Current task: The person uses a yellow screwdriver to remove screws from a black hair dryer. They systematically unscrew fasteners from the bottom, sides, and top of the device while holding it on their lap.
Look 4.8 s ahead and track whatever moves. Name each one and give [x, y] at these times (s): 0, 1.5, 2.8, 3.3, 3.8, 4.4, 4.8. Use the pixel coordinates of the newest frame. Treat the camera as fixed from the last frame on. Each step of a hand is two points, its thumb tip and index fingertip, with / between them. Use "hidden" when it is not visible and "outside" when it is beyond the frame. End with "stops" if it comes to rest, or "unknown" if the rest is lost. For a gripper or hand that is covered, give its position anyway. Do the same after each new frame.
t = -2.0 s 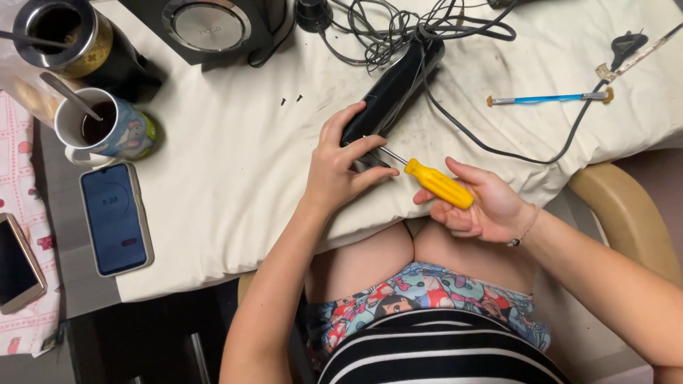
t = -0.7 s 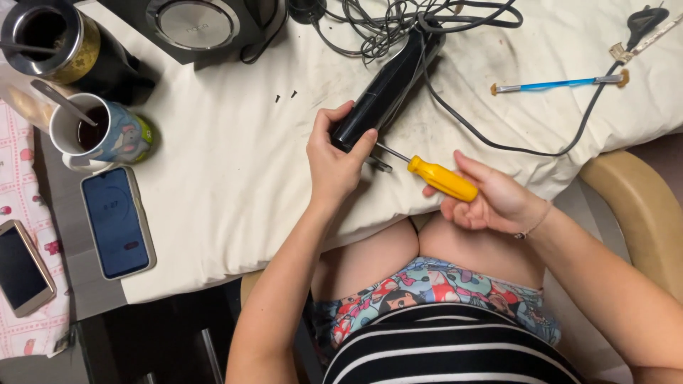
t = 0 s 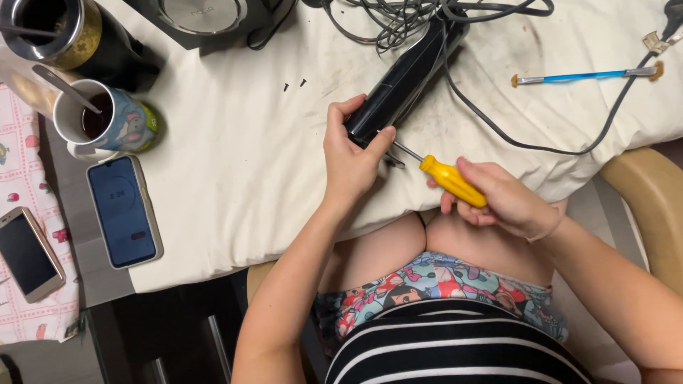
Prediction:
left hand: [389, 128]/[359, 100] [394, 131]/[359, 102] [383, 124]/[359, 98] [394, 132]/[360, 101] [391, 133]/[361, 104] [355, 118]/[362, 100] [381, 129]/[362, 100]
right hand: [455, 168]/[437, 179] [454, 178]/[477, 170] [485, 159]/[450, 187] [458, 189]/[475, 157] [445, 196]/[467, 178] [456, 173]/[455, 158] [452, 172]/[449, 159]

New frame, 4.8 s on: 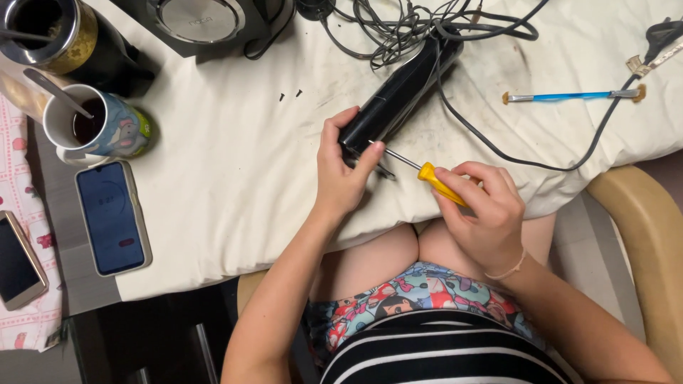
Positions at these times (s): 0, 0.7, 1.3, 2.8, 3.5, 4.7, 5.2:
yellow screwdriver: [431, 175] [428, 185] [426, 190] [422, 191] [440, 184] [509, 182] [508, 184]
left hand: [372, 139]/[354, 110] [386, 147]/[355, 113] [376, 140]/[354, 115] [372, 142]/[356, 114] [400, 181]/[348, 118] [363, 173]/[347, 168] [343, 196]/[343, 198]
right hand: [441, 183]/[439, 171] [440, 200]/[445, 194] [457, 192]/[433, 220] [440, 193]/[435, 195] [460, 196]/[466, 188] [522, 198]/[524, 189] [523, 201]/[527, 191]

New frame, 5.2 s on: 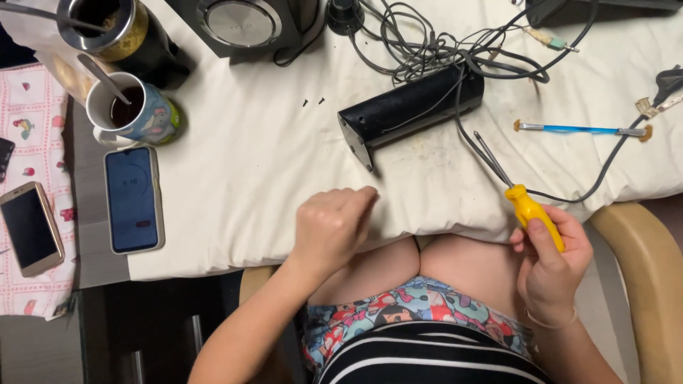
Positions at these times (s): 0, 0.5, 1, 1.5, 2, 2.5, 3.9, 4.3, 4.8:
yellow screwdriver: [521, 199] [518, 200] [523, 203] [494, 209] [438, 209] [438, 216] [419, 159] [412, 163] [395, 153]
black cylindrical device (hair dryer or speaker): [411, 108] [411, 108] [423, 123] [415, 130] [413, 123] [437, 129] [423, 134] [420, 136] [381, 152]
left hand: [362, 192]/[361, 195] [312, 103]/[308, 87] [394, 189]/[382, 148] [368, 146]/[351, 121] [380, 153]/[350, 122] [418, 208]/[391, 129] [367, 132]/[370, 138] [366, 128]/[370, 136] [377, 133]/[395, 119]
right hand: [535, 217]/[539, 208] [535, 217]/[530, 210] [541, 220]/[537, 212] [506, 230]/[512, 211] [444, 227]/[450, 201] [459, 214]/[433, 233] [431, 175]/[451, 155] [410, 182]/[443, 154] [415, 155]/[424, 172]

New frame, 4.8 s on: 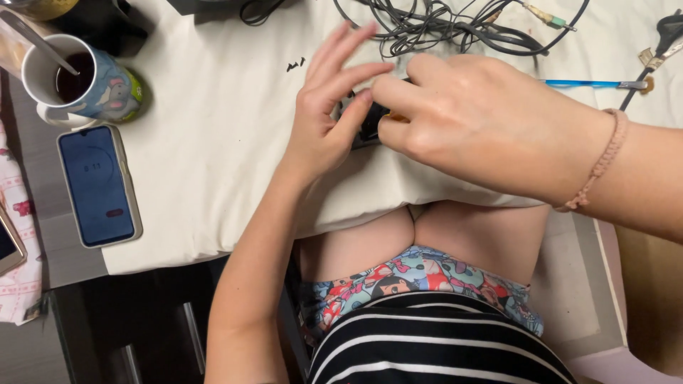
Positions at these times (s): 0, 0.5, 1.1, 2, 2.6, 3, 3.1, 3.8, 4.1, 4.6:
yellow screwdriver: [393, 115] [399, 117] [391, 121] [405, 100] [392, 124] [390, 130] [397, 128] [550, 137] [589, 158] [580, 171]
black cylindrical device (hair dryer or speaker): [374, 117] [388, 100] [391, 94] [372, 112] [369, 119] [403, 94] [402, 95] [430, 97] [435, 76] [432, 75]
left hand: [370, 93]/[389, 77] [401, 136]/[397, 118] [391, 129]/[398, 114] [395, 126]/[380, 125] [393, 129]/[383, 131] [395, 143]/[397, 93] [388, 161]/[389, 90] [377, 152]/[365, 98] [360, 123]/[373, 118] [385, 147]/[351, 65]
right hand: [415, 117]/[426, 135] [417, 117]/[446, 107] [462, 116]/[435, 117] [444, 122]/[403, 116] [398, 136]/[402, 79] [413, 141]/[405, 117] [399, 139]/[427, 123] [564, 134]/[568, 115] [638, 167]/[627, 145] [629, 181]/[619, 159]

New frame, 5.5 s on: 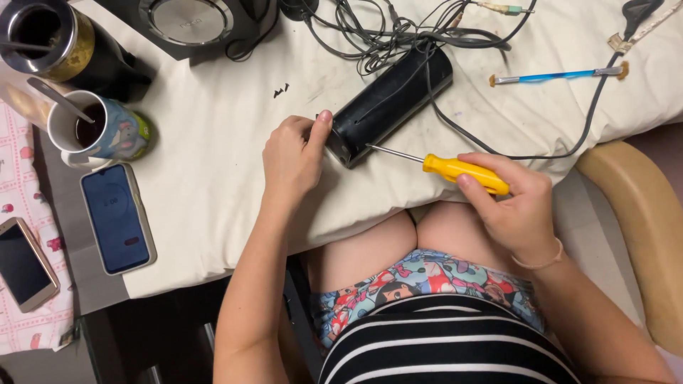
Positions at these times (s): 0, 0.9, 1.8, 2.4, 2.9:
yellow screwdriver: [443, 166] [379, 158] [365, 146] [356, 137] [355, 116]
black cylindrical device (hair dryer or speaker): [388, 105] [392, 108] [392, 105] [358, 147] [360, 152]
left hand: [328, 115]/[317, 141] [356, 165]/[337, 130] [367, 170]/[328, 106] [350, 138]/[351, 135] [356, 136]/[357, 133]
right hand: [463, 175]/[463, 157] [394, 151]/[416, 153] [374, 162]/[389, 174] [311, 116]/[395, 97] [351, 119]/[395, 117]

